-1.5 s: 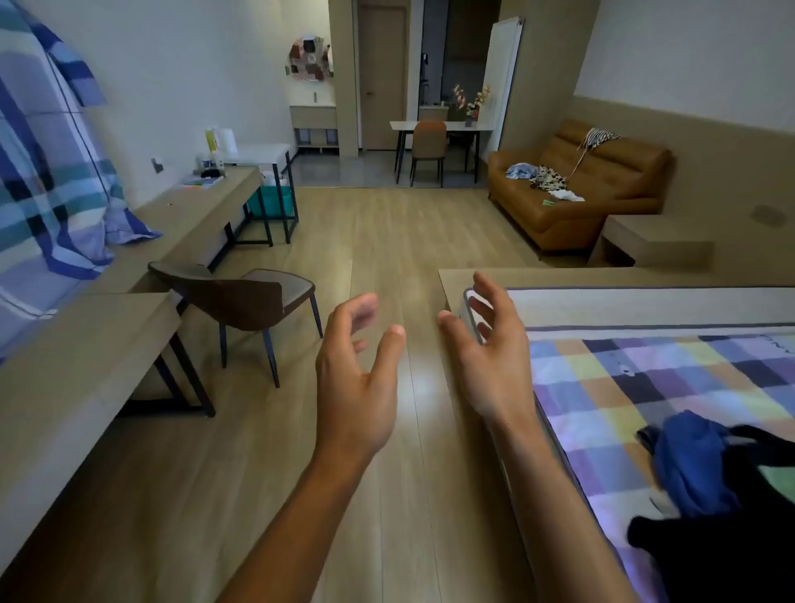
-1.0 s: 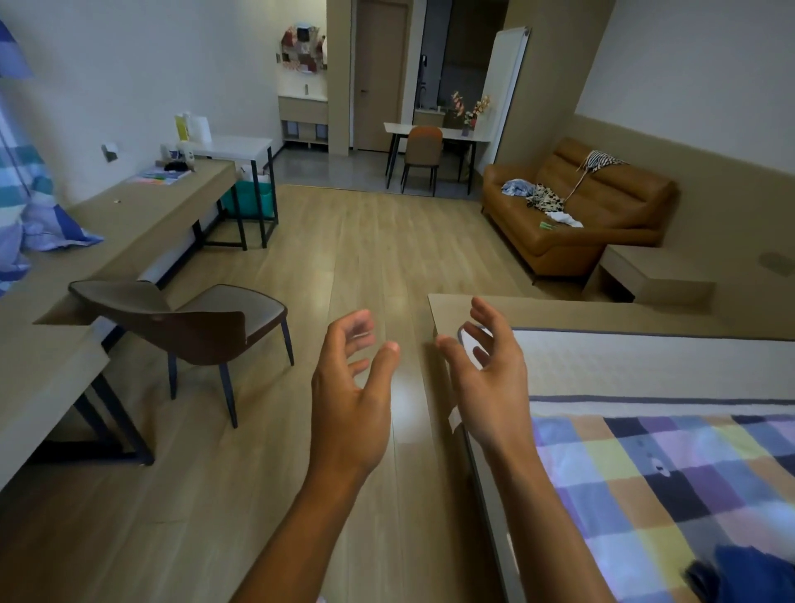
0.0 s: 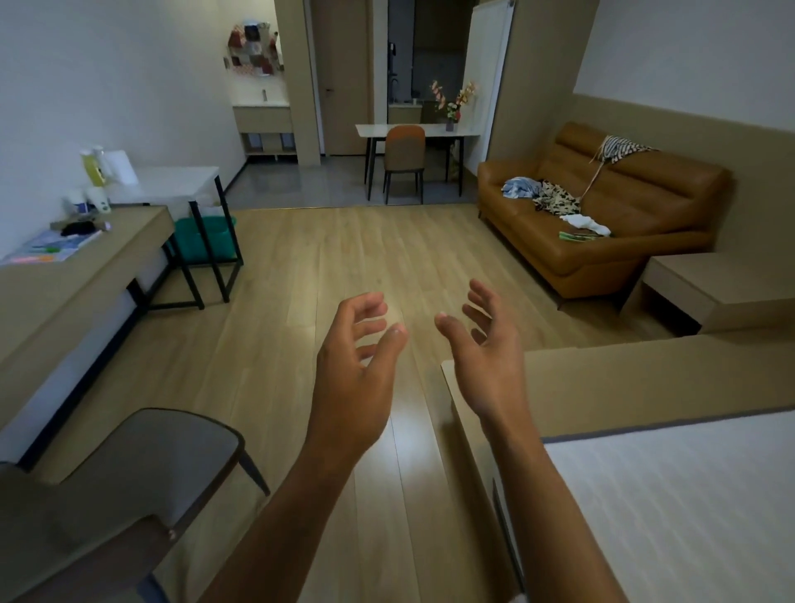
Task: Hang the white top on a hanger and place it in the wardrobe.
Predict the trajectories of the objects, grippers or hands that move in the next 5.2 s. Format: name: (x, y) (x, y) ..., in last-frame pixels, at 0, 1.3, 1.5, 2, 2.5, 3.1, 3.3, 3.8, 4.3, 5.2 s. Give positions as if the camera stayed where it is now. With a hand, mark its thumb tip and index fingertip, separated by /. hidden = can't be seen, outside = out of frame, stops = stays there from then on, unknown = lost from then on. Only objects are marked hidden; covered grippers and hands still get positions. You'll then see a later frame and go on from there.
left hand: (396, 326)/(385, 298) (424, 158)/(425, 152) (435, 140)/(436, 134) (460, 127)/(461, 123) (490, 120)/(492, 116) (530, 113)/(532, 110) (541, 113)/(542, 113) (560, 116)/(562, 114) (582, 133)/(584, 133) (584, 173)/(584, 174)
right hand: (442, 313)/(476, 276) (446, 160)/(460, 155) (455, 146)/(468, 142) (475, 132)/(486, 127) (502, 126)/(513, 122) (541, 123)/(549, 120) (550, 128)/(559, 125) (568, 132)/(576, 133) (581, 168)/(586, 172) (571, 220)/(581, 228)

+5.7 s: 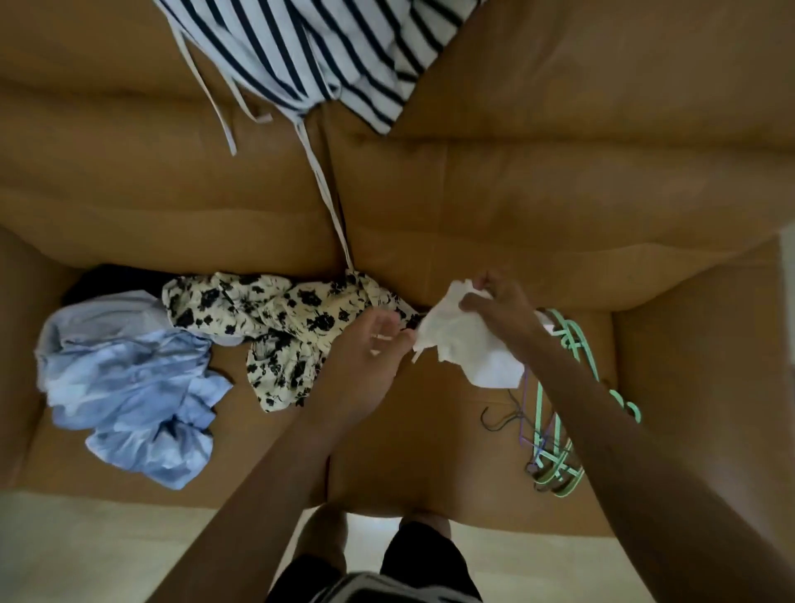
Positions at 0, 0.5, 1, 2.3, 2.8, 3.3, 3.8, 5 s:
white long-sleeved top: (472, 338) (385, 256) (277, 68) hidden (514, 355) hidden hidden (490, 402)
left hand: (414, 327)/(409, 317) (386, 196)/(349, 100) unknown
right hand: (460, 301)/(472, 293) (341, 53)/outside unknown

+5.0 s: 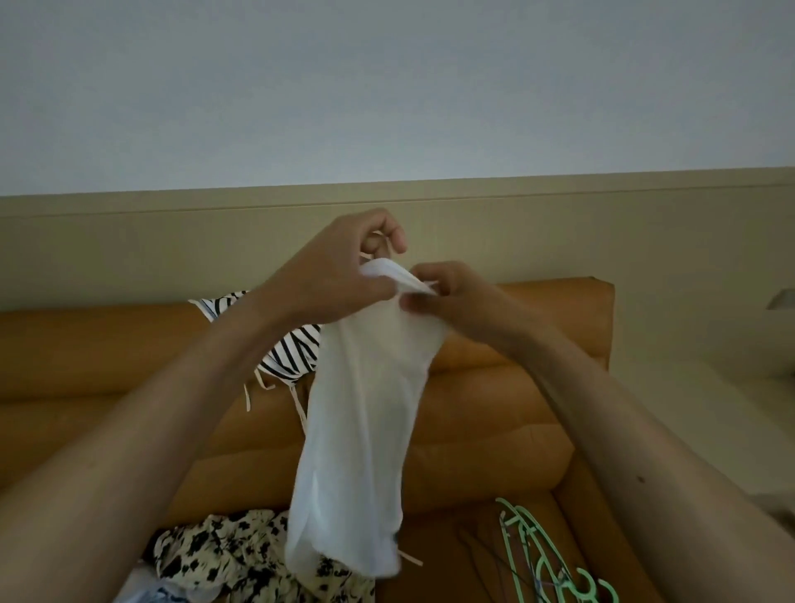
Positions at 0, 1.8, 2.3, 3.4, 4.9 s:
white long-sleeved top: (360, 416) (405, 516) (432, 534) (428, 536) (377, 402)
dark teal wire hanger: hidden hidden hidden outside (404, 407)
left hand: (392, 284)/(398, 258) (386, 464)/(388, 489) (429, 540)/(428, 560) (435, 551)/(438, 572) (387, 287)/(353, 319)
right hand: (405, 301)/(399, 302) (558, 524)/(555, 520) outside outside/(550, 598) (443, 406)/(410, 421)

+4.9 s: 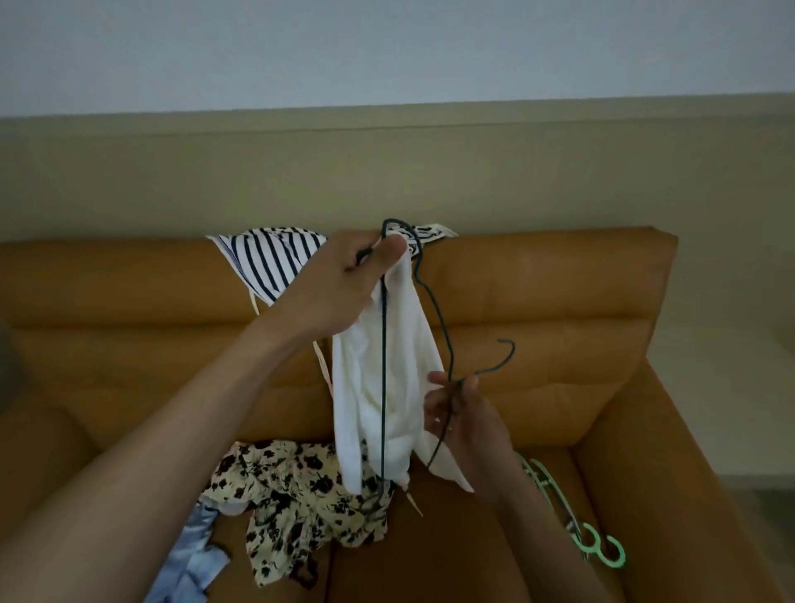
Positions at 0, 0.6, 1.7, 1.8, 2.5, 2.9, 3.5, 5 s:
white long-sleeved top: (385, 367) (318, 364) (289, 336) (283, 338) (290, 354) (288, 360) (287, 315) (330, 358)
dark teal wire hanger: (420, 367) (543, 301) (395, 244) (390, 238) (284, 198) (205, 205) (205, 194) (320, 272)
left hand: (404, 229)/(360, 267) (331, 267)/(351, 232) (374, 190)/(314, 208) (378, 198)/(298, 203) (184, 168)/(153, 157) (194, 155)/(179, 199) (179, 187)/(124, 193) (241, 260)/(226, 259)
right hand: (464, 369)/(425, 381) (578, 235)/(564, 269) (496, 261)/(537, 222) (466, 339)/(482, 345) (365, 353)/(374, 370) (415, 287)/(406, 305) (489, 276)/(491, 260) (505, 150)/(501, 179)

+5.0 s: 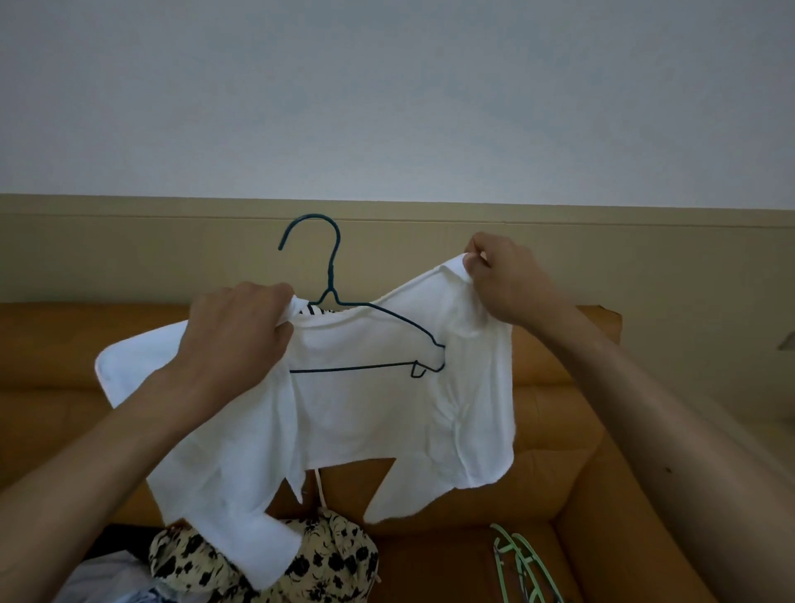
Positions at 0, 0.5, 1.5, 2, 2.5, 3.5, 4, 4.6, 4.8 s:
white long-sleeved top: (342, 404) (349, 396) (351, 414) (344, 441) (392, 502) hidden hidden hidden hidden
dark teal wire hanger: (335, 333) (338, 325) (350, 322) (354, 324) (419, 397) hidden hidden hidden hidden
left hand: (273, 322)/(265, 321) (302, 322)/(279, 332) (294, 292)/(286, 326) (283, 284)/(287, 312) (369, 322)/(368, 344) unknown
right hand: (476, 249)/(474, 269) (438, 299)/(419, 277) (467, 305)/(475, 327) (485, 349)/(485, 344) (538, 473)/(528, 496) unknown

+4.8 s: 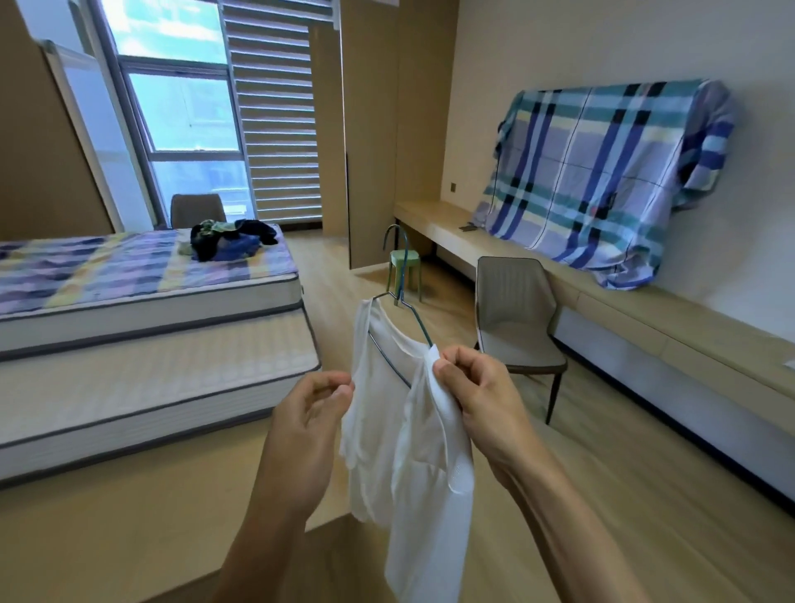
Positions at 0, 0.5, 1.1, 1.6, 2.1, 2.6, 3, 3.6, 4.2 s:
white long-sleeved top: (407, 448) (450, 274) (416, 218) (396, 196) (376, 177) (351, 165) (340, 162) (327, 154) (317, 147)
dark teal wire hanger: (400, 329) (435, 216) (408, 185) (389, 168) (371, 157) (348, 148) (337, 148) (324, 140) (320, 135)
left hand: (347, 381)/(354, 381) (417, 240)/(420, 242) (397, 192)/(398, 195) (379, 174)/(381, 176) (363, 161)/(363, 163) (343, 151)/(343, 153) (331, 148)/(331, 151) (320, 138)/(320, 140) (313, 138)/(315, 138)
right hand: (435, 363)/(443, 388) (458, 235)/(453, 244) (419, 194)/(417, 196) (394, 176)/(393, 177) (375, 162)/(373, 164) (352, 154)/(351, 156) (339, 153)/(337, 154) (326, 143)/(324, 144) (320, 138)/(319, 139)

